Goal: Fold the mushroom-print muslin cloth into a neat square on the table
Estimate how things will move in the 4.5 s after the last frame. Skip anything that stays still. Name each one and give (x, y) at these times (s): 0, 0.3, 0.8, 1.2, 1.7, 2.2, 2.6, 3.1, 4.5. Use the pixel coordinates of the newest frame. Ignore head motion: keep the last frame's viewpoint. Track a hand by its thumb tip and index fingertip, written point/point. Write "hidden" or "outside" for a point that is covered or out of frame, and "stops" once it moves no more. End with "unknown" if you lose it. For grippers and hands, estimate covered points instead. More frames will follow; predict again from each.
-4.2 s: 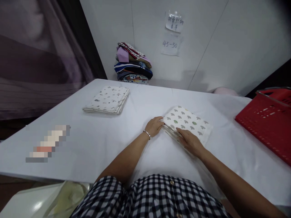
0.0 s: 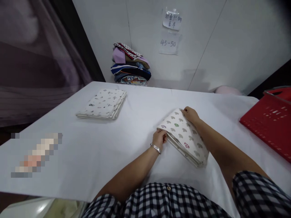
mushroom-print muslin cloth: (184, 134) (184, 135) (184, 134) (183, 135) (183, 134) (186, 132) (185, 131) (191, 132) (190, 131)
left hand: (167, 131)/(164, 133) (166, 128)/(164, 132) (166, 127)/(163, 131) (162, 125)/(161, 129) (163, 124)/(161, 128) (173, 129)/(169, 134) (174, 134)/(171, 137) (173, 133)/(170, 138) (158, 127)/(159, 120)
right hand: (182, 110)/(184, 112) (182, 109)/(183, 111) (181, 107)/(182, 109) (178, 107)/(179, 108) (179, 107)/(180, 109) (203, 126)/(205, 124) (207, 126)/(208, 126) (195, 158)/(192, 150) (191, 161)/(188, 151)

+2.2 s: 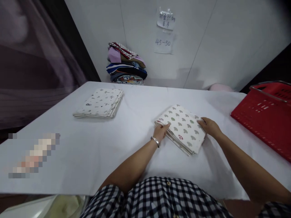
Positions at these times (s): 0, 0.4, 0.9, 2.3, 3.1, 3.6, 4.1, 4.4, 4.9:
mushroom-print muslin cloth: (181, 127) (181, 126) (186, 126) (185, 125) (184, 125) (184, 125) (182, 125) (179, 123) (173, 118)
left hand: (169, 124)/(165, 129) (170, 129)/(167, 132) (170, 128)/(167, 133) (155, 123)/(156, 117) (157, 124)/(162, 121) (157, 122)/(161, 121) (168, 135)/(178, 130) (163, 126)/(171, 124) (162, 129)/(166, 125)
right hand: (198, 121)/(199, 119) (200, 120)/(202, 121) (190, 149)/(187, 142) (187, 153)/(183, 144) (187, 152)/(183, 142) (187, 152)/(184, 142) (204, 135)/(200, 129) (199, 122)/(198, 122) (195, 136)/(194, 128)

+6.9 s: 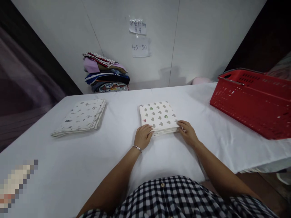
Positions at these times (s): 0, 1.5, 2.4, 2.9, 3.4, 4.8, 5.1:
left hand: (152, 132)/(153, 129) (161, 128)/(165, 126) (151, 133)/(156, 130) (149, 134)/(152, 134) (154, 134)/(155, 132) stops
right hand: (180, 129)/(177, 123) (178, 127)/(175, 123) (181, 127)/(176, 121) (181, 128)/(177, 126) (173, 130)/(169, 127) (168, 130)/(165, 129) (169, 129)/(165, 128)

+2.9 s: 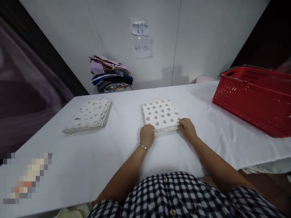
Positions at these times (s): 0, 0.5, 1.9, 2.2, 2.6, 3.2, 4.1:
left hand: (151, 131)/(154, 131) (156, 131)/(157, 129) (156, 129)/(158, 129) (155, 130)/(158, 129) (154, 131)/(158, 129) (156, 132)/(157, 132) (147, 119)/(146, 124)
right hand: (182, 125)/(178, 124) (174, 127)/(170, 124) (170, 127)/(167, 126) (170, 127)/(167, 126) (171, 127)/(167, 126) (172, 124)/(169, 121) (172, 113)/(175, 113)

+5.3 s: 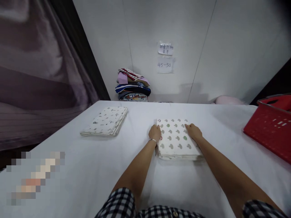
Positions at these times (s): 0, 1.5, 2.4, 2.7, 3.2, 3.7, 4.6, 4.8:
mushroom-print muslin cloth: (176, 138) (177, 139) (177, 137) (178, 138) (176, 136) (176, 137) (183, 135) (183, 135)
left hand: (158, 125)/(158, 128) (157, 119)/(157, 123) (160, 138)/(158, 145) (161, 139)/(158, 142) (173, 148)/(171, 139) (169, 148)/(165, 140) (158, 136)/(158, 130) (158, 135)/(160, 130)
right hand: (186, 124)/(189, 128) (184, 119)/(186, 124) (193, 143)/(195, 139) (194, 144)/(195, 141) (182, 151)/(182, 141) (192, 158)/(188, 146) (188, 159)/(185, 148) (188, 159)/(184, 147)

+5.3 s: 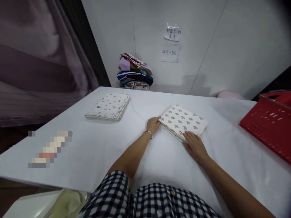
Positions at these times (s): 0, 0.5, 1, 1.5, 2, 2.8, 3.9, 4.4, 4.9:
mushroom-print muslin cloth: (183, 122) (181, 126) (181, 125) (181, 125) (181, 127) (180, 132) (183, 132) (179, 135) (180, 135)
left hand: (159, 121)/(162, 117) (159, 134)/(161, 130) (173, 135)/(173, 127) (176, 129)/(174, 121) (176, 128)/(174, 121) (163, 127)/(161, 124) (165, 113)/(164, 116) (164, 113)/(164, 115) (162, 111)/(160, 117)
right hand: (185, 142)/(182, 133) (194, 147)/(190, 138) (193, 147)/(189, 137) (184, 129)/(185, 123) (189, 123)/(191, 119) (187, 128)/(186, 121) (172, 138)/(171, 130) (183, 113)/(181, 112) (183, 114)/(182, 116)

